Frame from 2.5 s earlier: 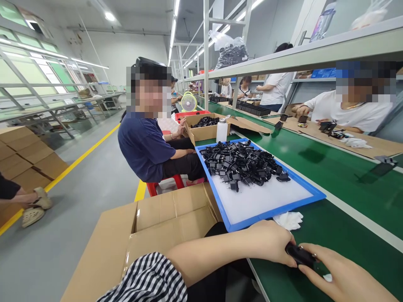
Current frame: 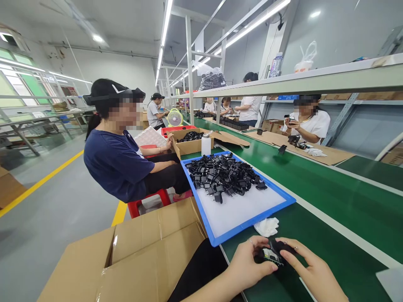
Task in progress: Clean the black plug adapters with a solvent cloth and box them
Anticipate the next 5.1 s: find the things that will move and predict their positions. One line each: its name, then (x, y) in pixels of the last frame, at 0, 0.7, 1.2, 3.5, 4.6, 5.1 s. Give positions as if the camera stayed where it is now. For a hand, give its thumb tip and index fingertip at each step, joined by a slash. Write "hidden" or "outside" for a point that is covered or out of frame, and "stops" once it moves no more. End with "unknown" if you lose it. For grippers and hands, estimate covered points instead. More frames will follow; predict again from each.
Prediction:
black adapter body: (269, 256) (269, 256) (270, 256) hidden (280, 285) outside
black two-pin plug cap: (281, 247) (277, 254) (278, 255) hidden (286, 276) outside
left hand: (277, 268)/(270, 243) (278, 266)/(274, 250) (274, 269)/(270, 256) (271, 279)/(268, 269) (278, 289)/(280, 281) outside
right hand: (280, 248)/(274, 242) (278, 258)/(269, 246) (280, 262)/(271, 258) (273, 264)/(265, 259) (289, 271)/(285, 271) outside/(309, 294)

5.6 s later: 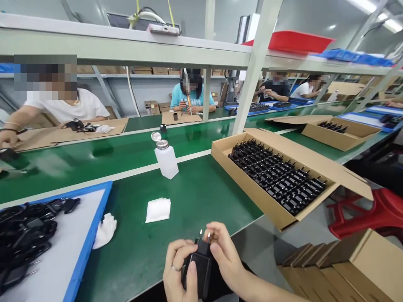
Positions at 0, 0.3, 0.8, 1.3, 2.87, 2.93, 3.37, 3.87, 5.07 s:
black adapter body: (198, 273) (193, 244) (180, 228) (186, 247) hidden hidden hidden hidden hidden
black two-pin plug cap: (203, 247) (190, 224) (175, 212) (184, 223) hidden hidden hidden hidden hidden
left hand: (191, 260)/(196, 249) (187, 240)/(188, 226) (170, 225)/(177, 216) (183, 236)/(188, 228) (148, 262)/(159, 269) (149, 263)/(160, 272) (162, 258)/(154, 236) unknown
right hand: (211, 243)/(205, 229) (208, 239)/(193, 223) (194, 213)/(184, 214) (199, 222)/(196, 208) (175, 184)/(180, 181) (154, 231)/(170, 219) (119, 263)/(154, 250) (125, 267)/(150, 259) (150, 186)/(156, 195)

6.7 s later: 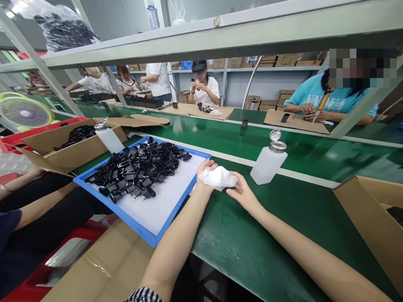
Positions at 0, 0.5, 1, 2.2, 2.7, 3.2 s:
white cleaning cloth: (219, 178) (216, 178) (225, 191) (251, 237) (245, 232) (239, 242)
left hand: (208, 158)/(210, 164) (211, 159)/(212, 164) (216, 168)/(216, 176) (254, 231)/(248, 208) (222, 213)/(223, 211) (215, 212)/(216, 214)
right hand: (227, 189)/(229, 174) (222, 190)/(226, 179) (236, 178)/(233, 178) (244, 211)/(237, 208) (258, 218)/(255, 210) (250, 219)/(254, 221)

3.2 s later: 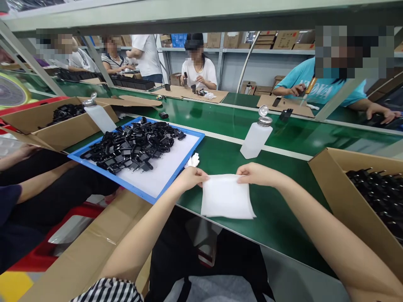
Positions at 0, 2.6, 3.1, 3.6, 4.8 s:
white cleaning cloth: (227, 197) hidden (224, 159) (224, 163) (227, 143)
black adapter body: hidden hidden (201, 120) (214, 121) (209, 145)

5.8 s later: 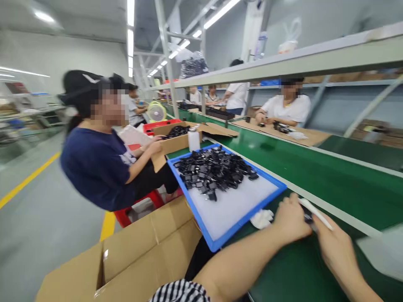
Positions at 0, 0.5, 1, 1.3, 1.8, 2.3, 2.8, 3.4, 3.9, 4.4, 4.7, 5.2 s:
white cleaning cloth: (315, 213) (349, 222) outside (366, 262) (348, 300) (296, 252) stops
black adapter body: (307, 214) (292, 187) (339, 229) (312, 234) (268, 235) (266, 260) (267, 259) (266, 258) (268, 265) stops
black two-pin plug cap: hidden hidden hidden hidden hidden hidden (247, 177) (274, 247) (275, 259) (274, 255) stops
left hand: (309, 226)/(300, 199) (298, 199)/(290, 180) (335, 243)/(327, 208) (315, 243)/(305, 209) (279, 244)/(269, 221) (284, 280)/(270, 248) (283, 279)/(270, 249) (284, 272)/(268, 239) (284, 278)/(271, 240) (289, 281)/(271, 246) (290, 282)/(271, 246) (287, 276)/(271, 241)
right hand: (307, 215)/(304, 205) (346, 212)/(330, 206) (402, 222)/(370, 201) (342, 258)/(330, 225) (329, 265)/(304, 253) (253, 189)/(244, 178) (249, 172)/(242, 175) (282, 245)/(275, 230) (285, 269)/(261, 248) (275, 257)/(290, 269) (277, 258)/(292, 271) (276, 261)/(291, 273)

